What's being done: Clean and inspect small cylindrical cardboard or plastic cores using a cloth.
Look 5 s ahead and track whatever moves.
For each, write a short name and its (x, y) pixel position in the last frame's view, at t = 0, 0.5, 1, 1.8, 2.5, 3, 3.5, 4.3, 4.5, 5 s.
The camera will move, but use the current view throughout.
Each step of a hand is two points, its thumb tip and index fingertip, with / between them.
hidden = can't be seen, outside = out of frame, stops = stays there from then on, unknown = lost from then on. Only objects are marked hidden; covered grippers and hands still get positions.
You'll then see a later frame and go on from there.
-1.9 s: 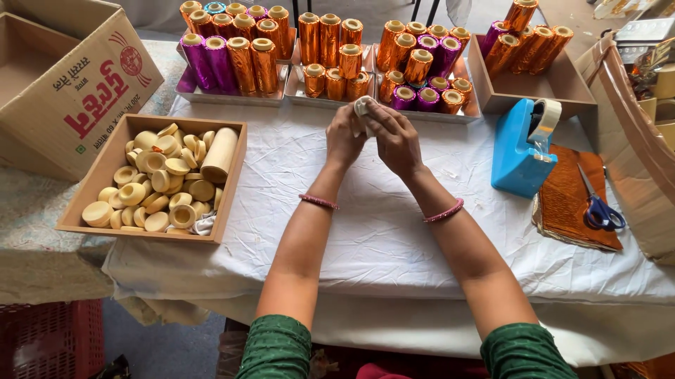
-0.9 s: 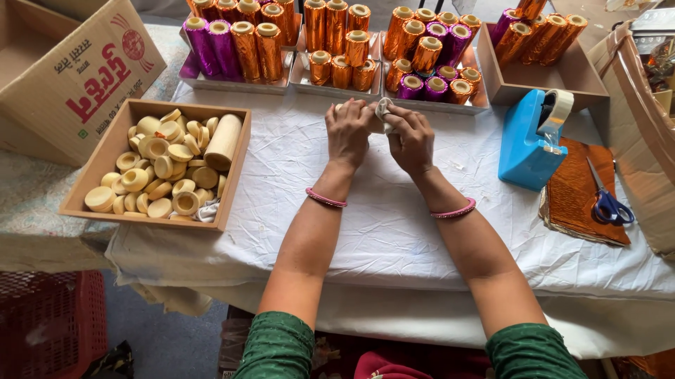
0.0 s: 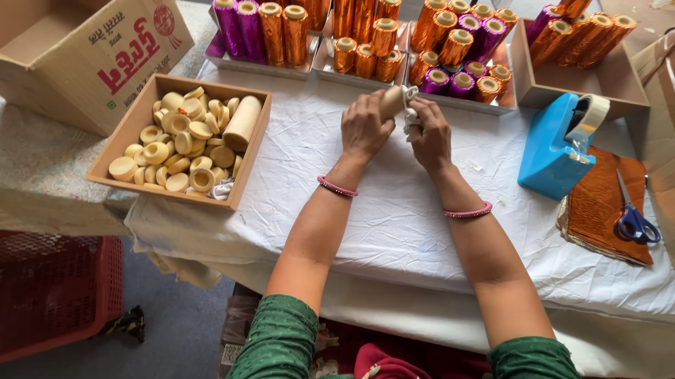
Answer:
beige cylindrical core: (386, 105) (394, 101) (379, 109) (373, 107) (373, 107) (373, 107) (385, 87) (388, 99) (389, 103) (384, 86)
off-white wiping rag: (411, 109) (391, 106) (408, 126) (408, 126) (408, 126) (408, 126) (422, 86) (390, 97) (402, 94) (386, 106)
left hand: (390, 117)/(381, 91) (381, 99)/(394, 92) (388, 124)/(376, 97) (226, 207)/(224, 199) (226, 210)/(225, 202) (360, 151)/(346, 139) (390, 79)/(379, 69) (376, 81)/(389, 78) (384, 85)/(395, 84) (366, 71)/(391, 75)
right hand: (410, 120)/(408, 102) (391, 129)/(386, 108) (433, 147)/(446, 100) (602, 262)/(602, 250) (609, 264)/(600, 258) (457, 172)/(460, 140) (421, 85)/(417, 64) (395, 112)/(386, 101) (405, 106)/(401, 89) (384, 119)/(375, 106)

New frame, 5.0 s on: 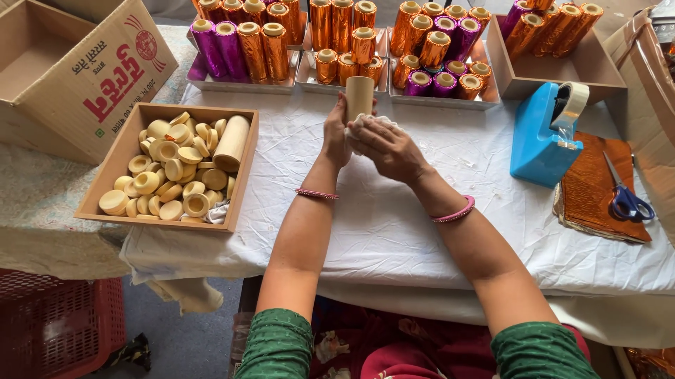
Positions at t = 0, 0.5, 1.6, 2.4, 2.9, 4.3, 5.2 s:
beige cylindrical core: (360, 105) (364, 113) (369, 113) (373, 114) (380, 123) (359, 121) (359, 114)
off-white wiping rag: (364, 127) (378, 108) (385, 104) (391, 107) (393, 94) (362, 108) (361, 109)
left hand: (340, 93)/(367, 93) (382, 125)/(375, 97) (385, 129)/(377, 98) (386, 124)/(375, 95) (375, 105)/(377, 96) (348, 99)/(359, 96) (344, 99)/(358, 96)
right hand: (363, 140)/(352, 129) (385, 122)/(379, 111) (385, 120)/(377, 105) (396, 114)/(395, 93) (386, 119)/(391, 89) (371, 132)/(364, 128) (366, 141)/(353, 129)

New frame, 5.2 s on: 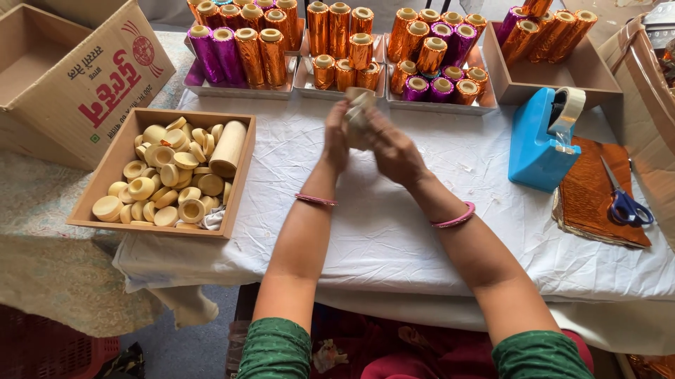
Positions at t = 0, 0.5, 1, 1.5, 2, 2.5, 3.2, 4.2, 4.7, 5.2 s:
beige cylindrical core: (359, 118) (362, 122) (370, 128) (372, 132) (372, 134) (367, 130) (362, 124) stops
off-white wiping rag: (361, 114) (364, 113) (380, 103) (384, 105) (388, 102) (377, 106) (361, 119) (380, 101) (374, 106) (371, 106)
left hand: (344, 104)/(358, 101) (346, 104)/(365, 103) (358, 107)/(373, 106) (364, 107)/(376, 105) (362, 111)/(377, 110) (358, 109)/(368, 105) (341, 102)/(361, 102) (353, 103)/(371, 103) stops
right hand: (366, 144)/(353, 133) (364, 148)/(356, 129) (382, 130)/(369, 112) (371, 139)/(372, 112) (383, 130)/(379, 110) (382, 132)/(373, 116) (365, 147)/(353, 131) (379, 130)/(379, 104) (379, 132)/(378, 109) (380, 130)/(380, 103)

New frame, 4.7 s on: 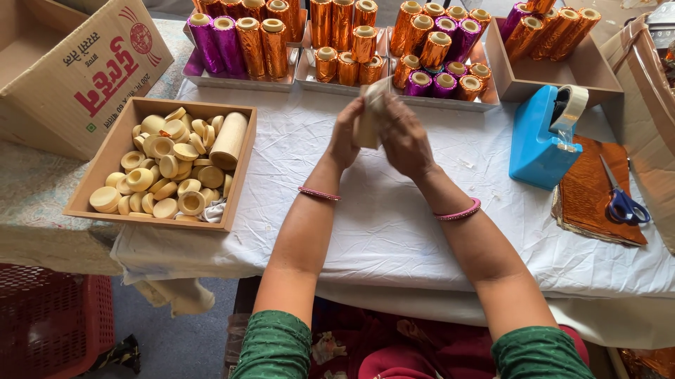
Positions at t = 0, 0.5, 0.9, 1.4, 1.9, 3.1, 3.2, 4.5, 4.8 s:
off-white wiping rag: (377, 99) (374, 98) (401, 82) (394, 86) (400, 85) (388, 97) (381, 101) stops
left hand: (358, 97)/(374, 97) (356, 98)/(375, 98) (371, 105)/(383, 103) (365, 100)/(377, 101) (372, 105)/(381, 103) (382, 125)/(372, 89) (375, 121)/(367, 91) (371, 113)/(365, 88) (372, 114)/(371, 90)
right hand: (381, 126)/(381, 102) (383, 123)/(384, 96) (391, 116)/(389, 92) (391, 115)/(382, 95) (392, 116)/(386, 96) (398, 112)/(393, 96) (386, 117)/(382, 104) (379, 124)/(372, 107) (380, 123)/(375, 106)

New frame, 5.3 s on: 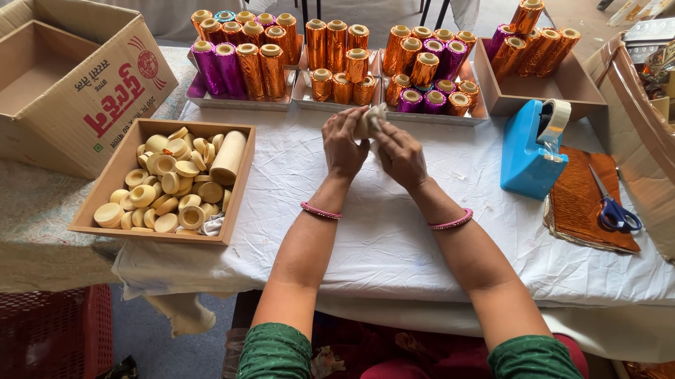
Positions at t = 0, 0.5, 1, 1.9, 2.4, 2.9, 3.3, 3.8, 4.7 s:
right hand: (381, 136)/(376, 123) (380, 136)/(376, 124) (381, 136)/(377, 123) (380, 136)/(376, 118) (371, 143)/(362, 129) (380, 134)/(374, 116) (380, 136)/(373, 120) (375, 139)/(371, 132) (380, 143)/(378, 136)

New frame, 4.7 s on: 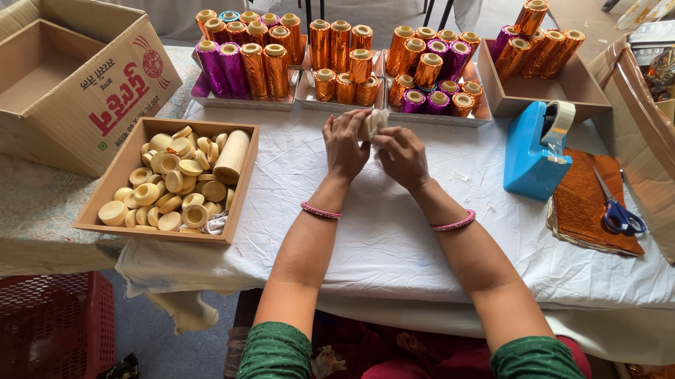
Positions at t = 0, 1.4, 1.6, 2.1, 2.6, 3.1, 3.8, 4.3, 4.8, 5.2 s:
off-white wiping rag: (377, 123) (376, 116) (373, 117) (386, 127) (374, 122) (363, 133) (375, 119) (371, 109) (356, 140) (360, 126)
left hand: (373, 137)/(369, 110) (367, 134)/(370, 114) (368, 135)/(369, 115) (368, 133)/(376, 114) (370, 131)/(369, 108) (351, 111)/(349, 106) (353, 118)/(360, 112) (354, 118)/(363, 115) (347, 121)/(354, 115) (343, 114)/(365, 117)
right hand: (382, 142)/(379, 135) (382, 138)/(378, 132) (382, 136)/(379, 131) (382, 139)/(382, 131) (377, 142)/(375, 133) (368, 146)/(365, 138) (371, 148)/(361, 135) (377, 142)/(364, 129) (367, 159)/(351, 151) (365, 149)/(352, 145)

